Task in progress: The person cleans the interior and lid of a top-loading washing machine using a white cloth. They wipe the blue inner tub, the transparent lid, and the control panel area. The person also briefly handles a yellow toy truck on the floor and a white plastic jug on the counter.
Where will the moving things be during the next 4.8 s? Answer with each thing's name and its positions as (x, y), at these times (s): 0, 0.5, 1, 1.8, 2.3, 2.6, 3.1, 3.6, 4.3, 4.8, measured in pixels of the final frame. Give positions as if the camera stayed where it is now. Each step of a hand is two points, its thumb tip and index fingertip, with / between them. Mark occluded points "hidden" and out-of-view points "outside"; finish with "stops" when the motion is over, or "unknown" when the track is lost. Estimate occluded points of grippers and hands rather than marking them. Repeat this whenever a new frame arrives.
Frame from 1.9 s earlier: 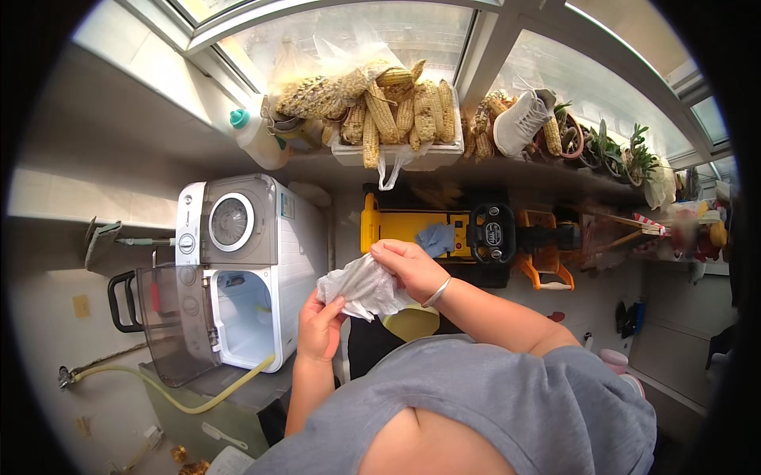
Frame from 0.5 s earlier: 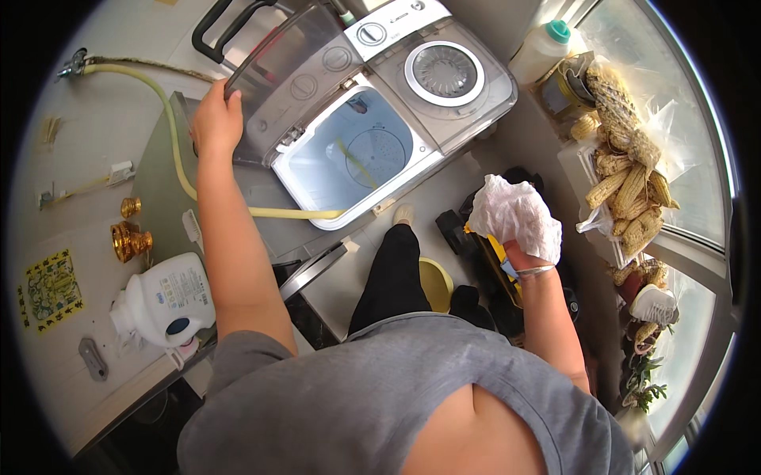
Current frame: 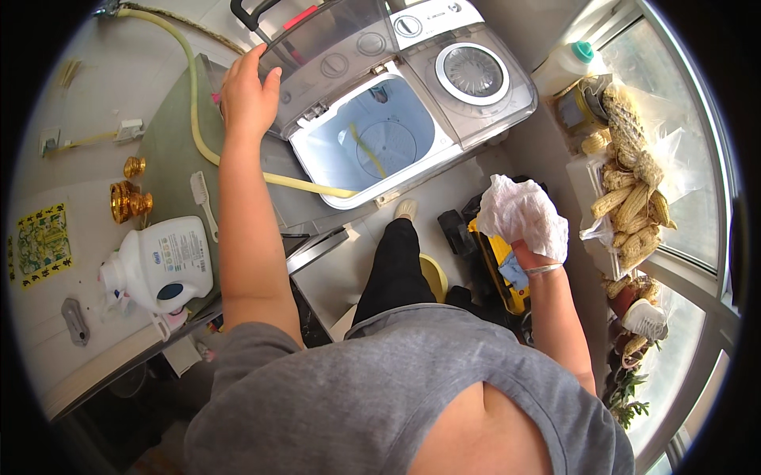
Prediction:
white cloth: (521, 216) (480, 161) (385, 80) (380, 63) (396, 91) (415, 118) (381, 86) (407, 73) (493, 18) outside
yellow corrugated hose: (214, 159) (214, 159) (214, 159) (226, 187) (201, 177) (207, 200) (63, 155) (61, 142) (131, 63) (129, 35)
transparent washer lid: (323, 57) (341, 73) (328, 84) (324, 86) (344, 90) (357, 103) (325, 77) (312, 67) stops
left hand: (276, 70)/(264, 46) (301, 108)/(298, 97) (282, 160)/(272, 146) (307, 179)/(294, 175) (193, 198)/(179, 198) (196, 225)/(182, 219) (58, 272)/(77, 250) (55, 266)/(77, 236) (109, 169)/(112, 151) (109, 79)/(105, 62)
right hand: (540, 195)/(527, 187) (468, 126)/(452, 125) (344, 85)/(353, 87) (344, 72)/(356, 76) (367, 68)/(363, 76) (383, 110)/(379, 107) (345, 75)/(342, 77) (359, 62)/(356, 50) outside outside

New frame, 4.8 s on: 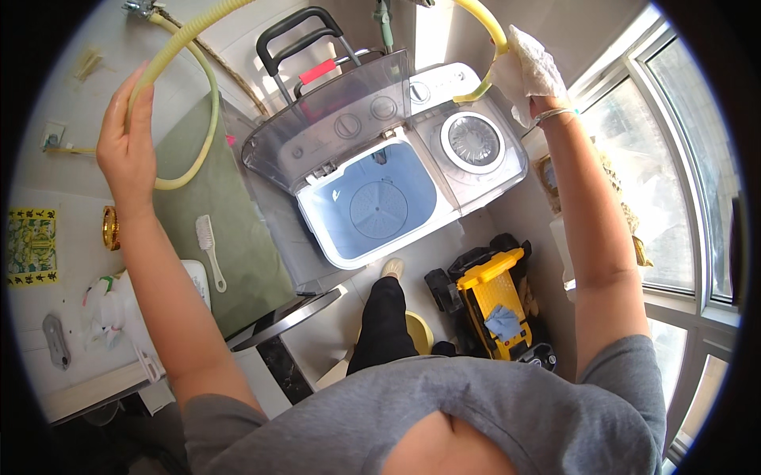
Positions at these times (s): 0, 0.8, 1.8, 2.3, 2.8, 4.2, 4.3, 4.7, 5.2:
white cloth: (531, 71) (550, 86) (510, 145) (443, 118) (488, 179) (323, 269) (311, 263) (284, 210) (309, 219)
yellow corrugated hose: (172, 45) (291, 48) (227, 162) stops
left hand: (145, 89)/(142, 68) (272, 68)/(269, 56) (282, 175)/(285, 161) (295, 245)/(297, 236) (299, 234)/(300, 227) (282, 257)/(284, 251) (282, 259)/(284, 253) (285, 261)/(286, 253) (288, 258)/(291, 251)
right hand: (490, 47)/(494, 47) (533, 56)/(529, 60) (505, 136)/(510, 129) (429, 136)/(438, 110) (478, 191)/(488, 168) (320, 264)/(327, 262) (308, 259)/(317, 256) (281, 197)/(291, 192) (308, 216)/(304, 211)

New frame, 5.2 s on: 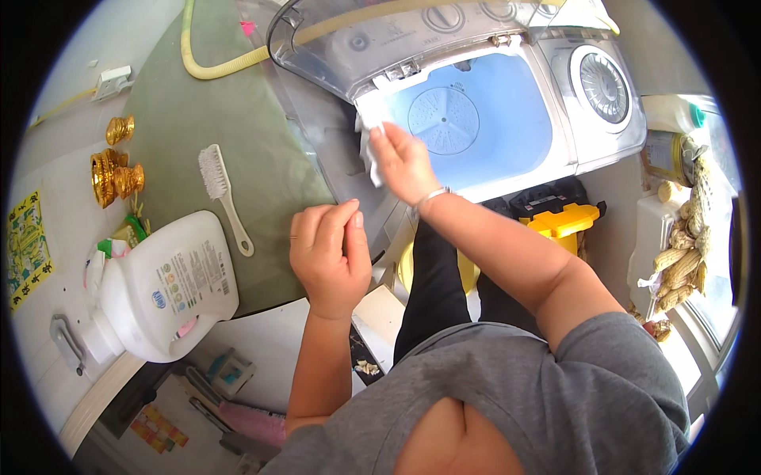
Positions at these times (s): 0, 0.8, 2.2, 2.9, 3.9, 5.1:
white cloth: (372, 140) (325, 74) (307, 69) (288, 38) (331, 48) (407, 69)
transparent washer lid: (392, 33) (392, 33) outside outside outside (427, 2)
left hand: (350, 215)/(355, 206) (358, 216)/(358, 207) (260, 45)/(280, 24) (262, 48)/(285, 21) (270, 37)/(301, 19) (276, 21)/(308, 21)
right hand: (372, 136)/(364, 128) (324, 67)/(338, 46) (302, 62)/(308, 56) (299, 83)/(292, 46) (327, 42)/(334, 36) (410, 74)/(412, 71)

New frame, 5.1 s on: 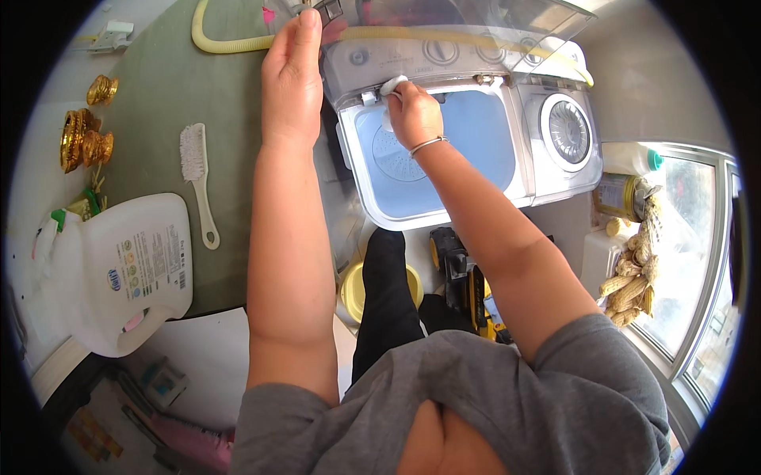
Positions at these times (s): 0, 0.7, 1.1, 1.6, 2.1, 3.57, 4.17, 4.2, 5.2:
white cloth: (391, 93) (389, 98) (391, 110) (400, 102) (406, 127) (386, 107) (396, 124) (400, 124) (387, 88)
right hand: (393, 98)/(395, 96) (389, 113)/(389, 104) (388, 110)/(394, 107) (394, 109)/(397, 96) (409, 118)/(413, 116) (399, 90)/(397, 93) (406, 95)/(402, 102) (407, 100)/(405, 106) (395, 86)/(393, 84)

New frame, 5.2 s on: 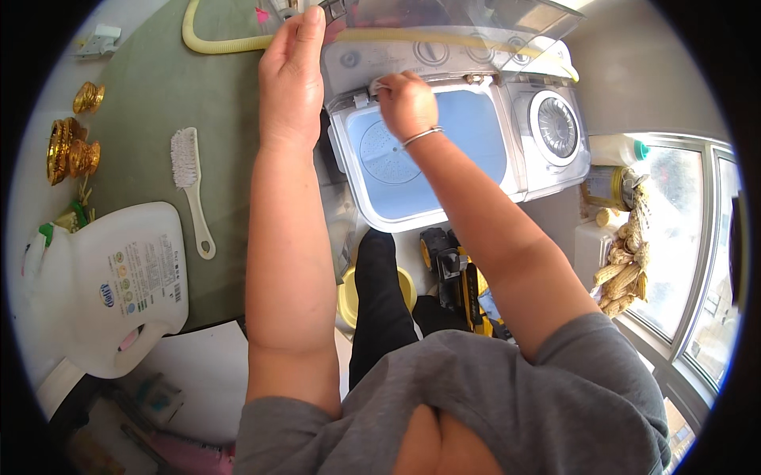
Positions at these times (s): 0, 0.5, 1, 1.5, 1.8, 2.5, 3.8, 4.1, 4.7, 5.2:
white cloth: (377, 88) (346, 103) (330, 125) (323, 109) (332, 120) (339, 119) (352, 128) (338, 134) (329, 132) (335, 135)
transparent washer lid: (442, 31) (432, 39) (418, 45) (417, 42) (419, 42) (410, 48) (418, 44) stops
left hand: (306, 15)/(330, 16) (306, 7)/(326, 11) (299, 7)/(319, 14) (294, 11)/(313, 11) (301, 8)/(315, 8) (292, 13)/(314, 10) (290, 14)/(310, 8) (292, 13)/(311, 5) (302, 12)/(325, 7) (294, 14)/(318, 11)
right hand: (385, 86)/(383, 84) (351, 95)/(351, 90) (331, 118)/(331, 116) (320, 92)/(325, 90) (335, 109)/(337, 107) (338, 126)/(344, 113) (351, 120)/(353, 124) (335, 117)/(345, 124) (339, 109)/(349, 114) (344, 112)/(348, 119)

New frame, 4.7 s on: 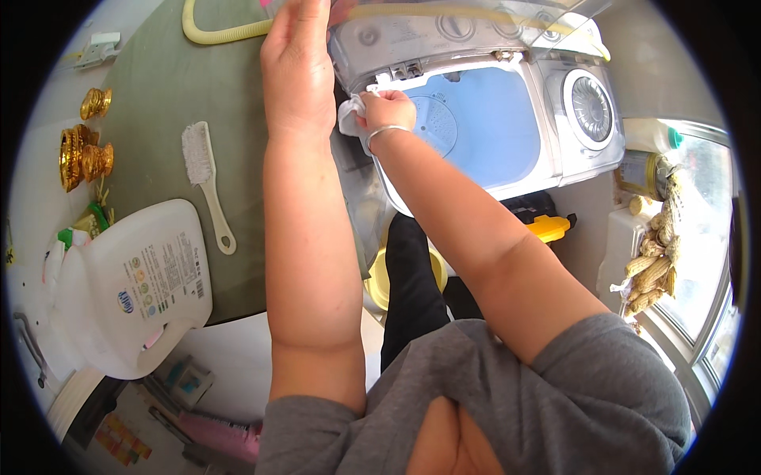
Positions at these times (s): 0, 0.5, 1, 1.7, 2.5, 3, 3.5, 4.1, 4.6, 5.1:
white cloth: (352, 114) (358, 117) (354, 123) (384, 97) (371, 138) (356, 132) (372, 188) (350, 140) (372, 198) (375, 131)
right hand: (361, 90)/(372, 94) (366, 92)/(371, 99) (351, 108)/(366, 117) (396, 82)/(401, 87) (376, 135)/(376, 128) (373, 146)/(360, 124) (384, 190)/(380, 183) (371, 163)/(374, 160) (379, 195)/(378, 194) (376, 124)/(376, 125)

